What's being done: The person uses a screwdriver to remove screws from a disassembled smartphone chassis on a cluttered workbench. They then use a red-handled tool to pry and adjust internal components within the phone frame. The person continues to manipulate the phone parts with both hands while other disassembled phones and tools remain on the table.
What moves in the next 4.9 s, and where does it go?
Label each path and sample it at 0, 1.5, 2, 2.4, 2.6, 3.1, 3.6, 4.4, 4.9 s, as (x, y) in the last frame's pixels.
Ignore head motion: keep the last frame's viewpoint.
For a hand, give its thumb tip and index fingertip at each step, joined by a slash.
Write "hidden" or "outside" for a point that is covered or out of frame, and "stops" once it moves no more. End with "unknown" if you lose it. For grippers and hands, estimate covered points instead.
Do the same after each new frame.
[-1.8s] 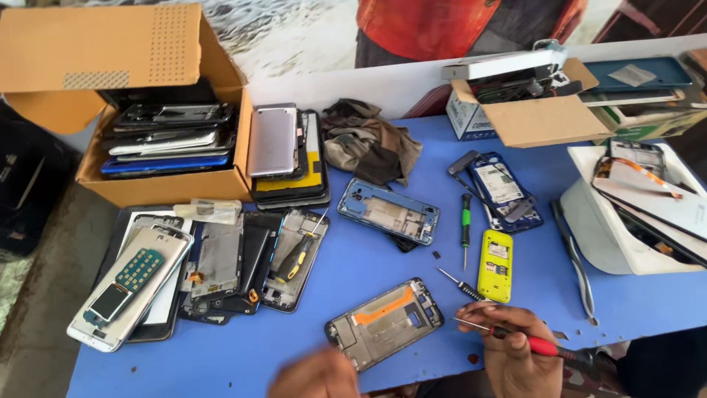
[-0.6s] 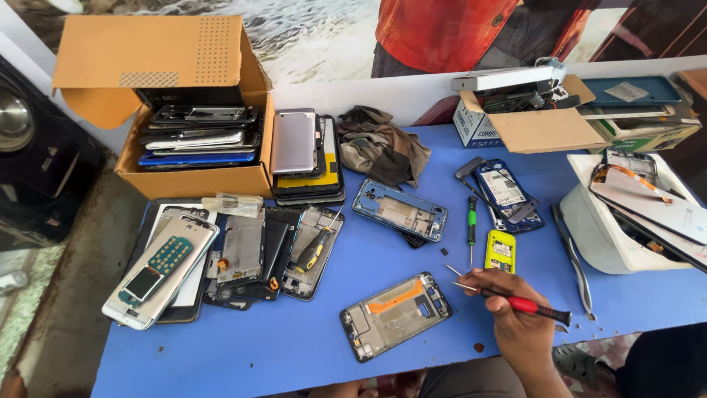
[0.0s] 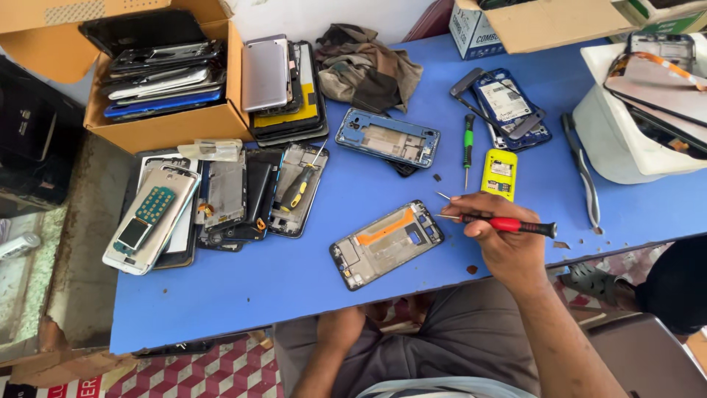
red and black screwdriver: (499, 223) (476, 223) (457, 219) (443, 210) (445, 208) (436, 212) (428, 221) (461, 219) (453, 229)
phone chassis with orange flex cable: (387, 244) (387, 244) (388, 245) (392, 254) (393, 255) (404, 246) (425, 248) (420, 251) (415, 258)
left hand: (362, 296)/(358, 282) (389, 340)/(379, 335) (353, 281)/(330, 245) (359, 290)/(335, 257) (349, 282)/(331, 253) (360, 234)/(363, 221) (379, 238)/(388, 205) (387, 228)/(386, 200) (370, 217)/(376, 200)
right hand: (465, 233)/(456, 201) (439, 235)/(441, 206) (426, 214)/(436, 181) (411, 216)/(413, 194) (419, 216)/(417, 187) (410, 216)/(417, 185) (415, 205)/(421, 192) (448, 201)/(459, 187) (425, 229)/(428, 217)

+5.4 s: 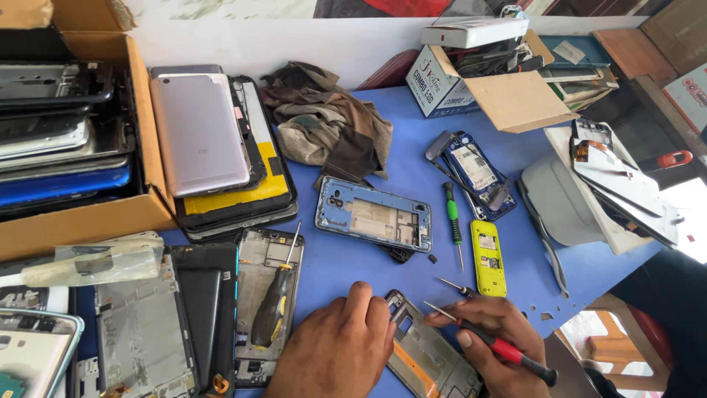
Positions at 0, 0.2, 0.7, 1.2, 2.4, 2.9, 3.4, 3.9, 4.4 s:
red and black screwdriver: (497, 346) (507, 374) (485, 360) (485, 363) (458, 364) (457, 364) (463, 361) (472, 362) (463, 363)
phone chassis with orange flex cable: (429, 356) (421, 357) (419, 354) (418, 349) stops
left hand: (391, 332)/(369, 324) (392, 336)/(370, 326) (393, 343)/(372, 324) (389, 346)/(391, 302) (408, 380)/(390, 312) (403, 366)/(390, 315) (401, 362)/(392, 314) (389, 336)/(389, 317) (389, 346)/(390, 316)
right hand: (460, 334)/(458, 310) (460, 366)/(460, 349) (436, 359)/(443, 350) (435, 359)/(442, 352) (425, 355)/(435, 348) (423, 353)/(432, 349) (426, 347)/(430, 343) (432, 357)/(437, 350) (424, 356)/(432, 350)

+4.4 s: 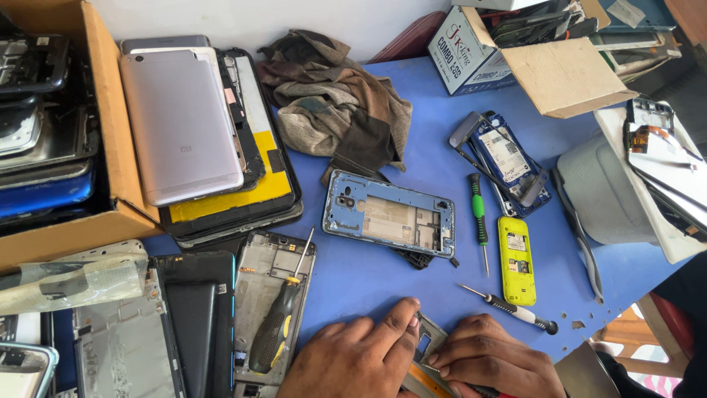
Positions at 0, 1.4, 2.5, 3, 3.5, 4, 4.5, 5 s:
red and black screwdriver: (486, 390) (501, 389) (498, 391) (486, 391) (495, 392) (483, 391) stops
left hand: (402, 362)/(402, 328) (413, 396)/(404, 324) (413, 382)/(403, 326) (404, 362)/(402, 327) (412, 393)/(404, 328) (412, 386)/(402, 325) (418, 395)/(401, 328) (416, 383)/(403, 324)

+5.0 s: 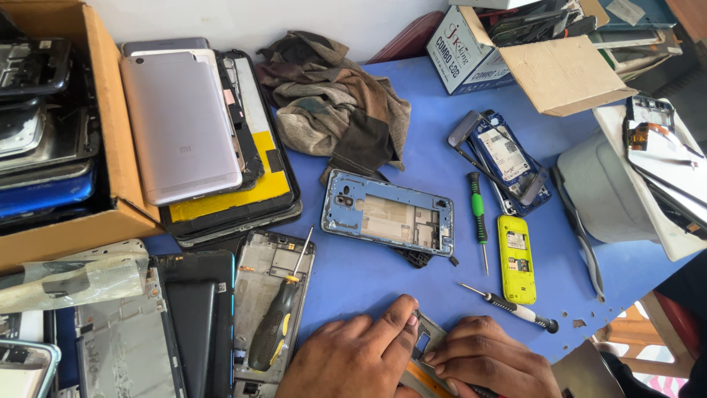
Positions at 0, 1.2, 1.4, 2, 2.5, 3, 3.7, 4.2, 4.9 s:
left hand: (417, 383)/(404, 324) (403, 354)/(402, 330) (402, 351)/(400, 328) (402, 351)/(400, 330) (402, 357)/(402, 329) (406, 365)/(403, 325) (412, 373)/(402, 323) (417, 382)/(401, 323) (419, 388)/(402, 322)

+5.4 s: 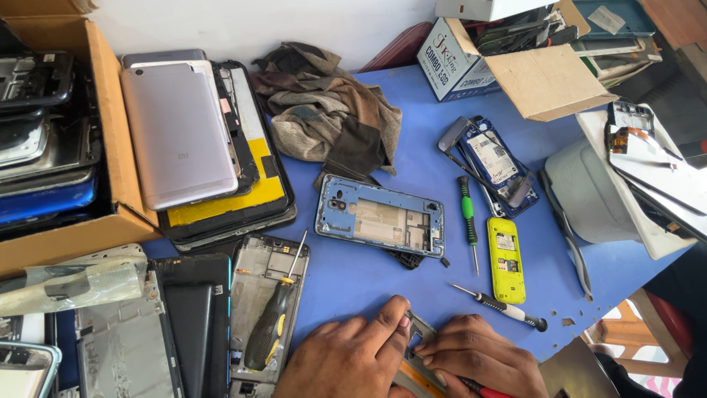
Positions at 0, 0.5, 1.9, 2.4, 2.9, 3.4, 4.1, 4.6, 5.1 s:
red and black screwdriver: (486, 391) (473, 387) (474, 390) (523, 365) (521, 320) (499, 301) (502, 318) (497, 309) (489, 304)
phone chassis with orange flex cable: (419, 366) (418, 367) (420, 366) (438, 366) (445, 381) (446, 394) outside outside (443, 391)
left hand: (409, 386)/(394, 328) (398, 351)/(395, 331) (397, 355)/(396, 329) outside/(395, 324) outside/(401, 320) outside/(400, 331) outside/(399, 352) outside/(392, 348) outside/(399, 330)
right hand: (430, 367)/(434, 361) (429, 374)/(435, 366) (428, 367)/(433, 362) (474, 362)/(475, 340) (478, 328)/(534, 270) (460, 316)/(515, 241) (485, 325)/(510, 256) (516, 303)/(498, 251) (492, 313)/(510, 241)

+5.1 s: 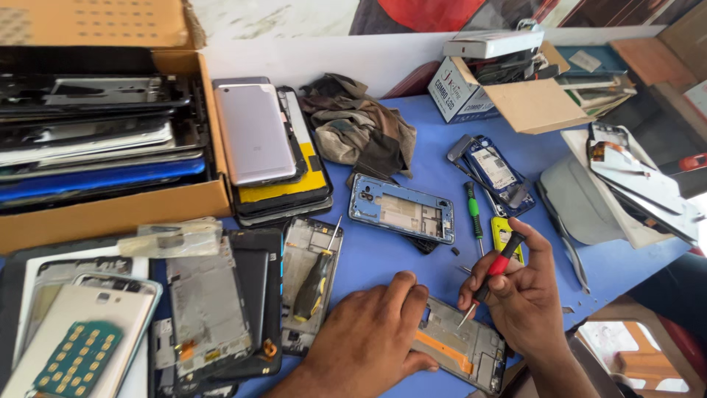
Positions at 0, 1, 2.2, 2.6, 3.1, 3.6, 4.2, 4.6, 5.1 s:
red and black screwdriver: (494, 273) (475, 285) (475, 283) (474, 283) (473, 283) (473, 281) (474, 280) (474, 284) (473, 286)
phone chassis with orange flex cable: (456, 344) (439, 321) stops
left hand: (432, 375)/(418, 295) (417, 313)/(415, 287) (416, 313)/(416, 283) stops
right hand: (496, 278)/(510, 223) (447, 298)/(515, 256) (441, 301)/(505, 258) (442, 299)/(503, 257) (444, 302)/(504, 256) (446, 300)/(509, 249) (445, 296)/(512, 250) (443, 296)/(506, 258) (439, 301)/(501, 264)

